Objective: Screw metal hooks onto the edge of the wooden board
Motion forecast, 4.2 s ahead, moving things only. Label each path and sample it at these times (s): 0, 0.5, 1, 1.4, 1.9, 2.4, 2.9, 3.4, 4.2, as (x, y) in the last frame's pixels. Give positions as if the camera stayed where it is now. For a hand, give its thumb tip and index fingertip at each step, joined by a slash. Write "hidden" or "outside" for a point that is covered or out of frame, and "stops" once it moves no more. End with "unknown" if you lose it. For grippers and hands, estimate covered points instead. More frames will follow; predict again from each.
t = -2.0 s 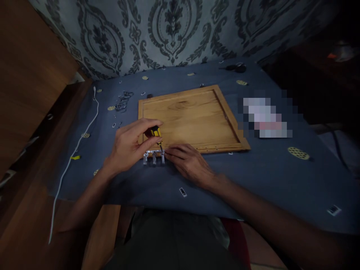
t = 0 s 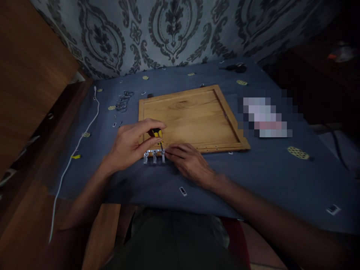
yellow and black screwdriver: (159, 137) (145, 129) (147, 134) (138, 134) (151, 140) (154, 141) (157, 140) (158, 139) (153, 136)
left hand: (163, 139)/(166, 129) (147, 129)/(146, 115) (150, 135)/(150, 123) (138, 134)/(138, 121) (153, 140)/(155, 131) (157, 141)/(159, 132) (159, 140)/(166, 131) (163, 138)/(164, 128) (154, 134)/(158, 124)

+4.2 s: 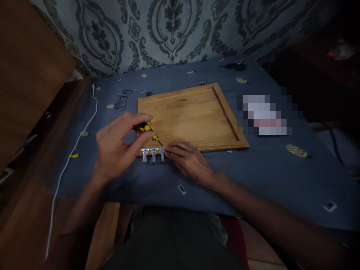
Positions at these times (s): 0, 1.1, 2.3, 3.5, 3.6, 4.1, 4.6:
yellow and black screwdriver: (152, 134) (154, 138) (152, 133) (134, 129) (144, 130) (159, 126) (159, 126)
left hand: (153, 132)/(157, 121) (157, 137)/(160, 130) (153, 130)/(152, 122) (124, 129)/(120, 131) (134, 130)/(130, 133) (129, 122)/(132, 121) (120, 128)/(122, 128)

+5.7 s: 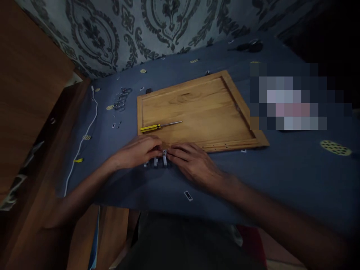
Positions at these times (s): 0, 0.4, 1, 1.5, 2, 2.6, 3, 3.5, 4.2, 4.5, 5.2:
yellow and black screwdriver: (160, 126) (160, 126) (160, 126) (160, 126) (159, 126) (153, 122) (140, 121) (150, 145) (151, 146) (152, 147) (153, 148)
left hand: (160, 153)/(157, 155) (161, 153)/(159, 154) (163, 152)/(159, 153) (164, 149)/(157, 150) (144, 134)/(146, 128) (138, 121)/(135, 122) (117, 106)/(117, 108) (140, 138)/(140, 132) (142, 140)/(141, 135) (141, 142)/(141, 137) (144, 145)/(145, 140)

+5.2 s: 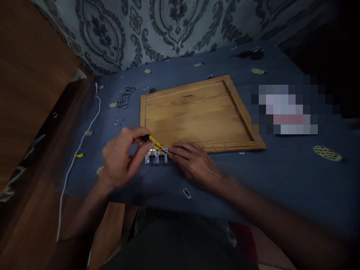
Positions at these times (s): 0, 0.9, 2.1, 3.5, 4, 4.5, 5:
left hand: (149, 140)/(150, 135) (148, 143)/(150, 139) (155, 148)/(155, 140) (154, 144)/(146, 131) (154, 136)/(158, 126) (155, 136)/(159, 127) (157, 135)/(156, 122)

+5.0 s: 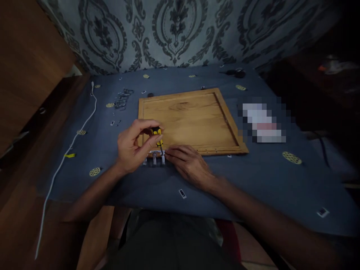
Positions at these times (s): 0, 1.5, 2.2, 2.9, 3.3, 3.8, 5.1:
left hand: (161, 136)/(161, 124) (163, 139)/(167, 128) (162, 138)/(166, 127) (161, 138)/(166, 125) (163, 137)/(164, 127) (163, 136)/(163, 129) (160, 139)/(164, 132)

